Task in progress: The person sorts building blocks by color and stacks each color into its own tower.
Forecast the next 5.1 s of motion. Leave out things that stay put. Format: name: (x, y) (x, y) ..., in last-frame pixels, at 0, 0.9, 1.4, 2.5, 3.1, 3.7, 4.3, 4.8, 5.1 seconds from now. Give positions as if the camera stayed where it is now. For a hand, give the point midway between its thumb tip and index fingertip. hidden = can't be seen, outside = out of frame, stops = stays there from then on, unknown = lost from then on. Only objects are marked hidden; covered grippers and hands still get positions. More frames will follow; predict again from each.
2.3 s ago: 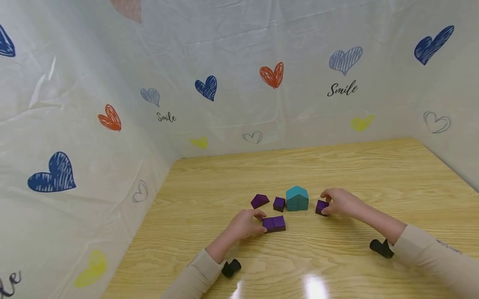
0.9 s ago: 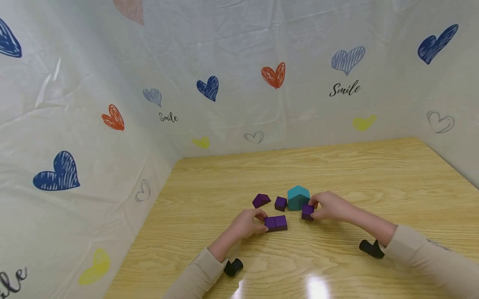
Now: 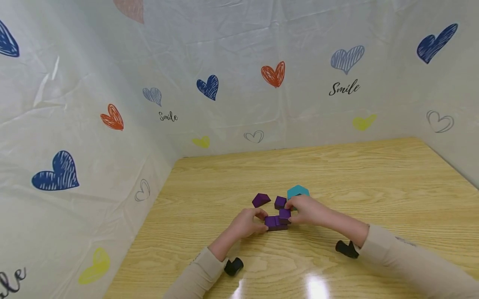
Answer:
purple cube block: (280, 203) (280, 203) (280, 203) (280, 203) (280, 203) (279, 203) (272, 203) (265, 210) (267, 214)
left hand: (267, 225) (267, 225) (267, 225) (267, 202) (278, 201) (276, 204) (269, 204) (262, 211) (264, 216)

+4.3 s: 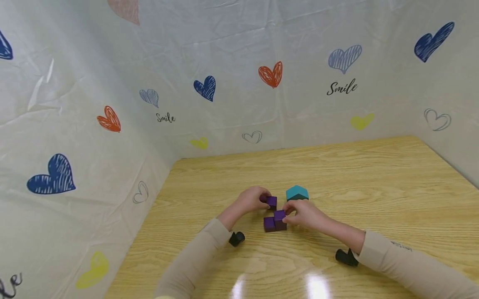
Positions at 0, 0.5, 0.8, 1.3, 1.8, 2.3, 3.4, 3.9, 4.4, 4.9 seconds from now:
purple cube block: (272, 203) (265, 210) (267, 214) (268, 217) stops
left hand: (268, 204) (262, 211) (264, 216) (265, 220) (266, 221) (266, 221) (255, 198) stops

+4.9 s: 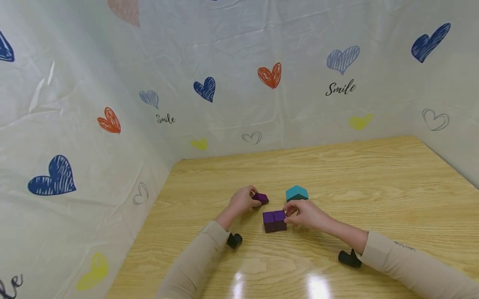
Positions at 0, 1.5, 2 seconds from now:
purple triangular roof block: (260, 199) (275, 214) (275, 214)
left hand: (257, 200) (273, 215) (273, 215)

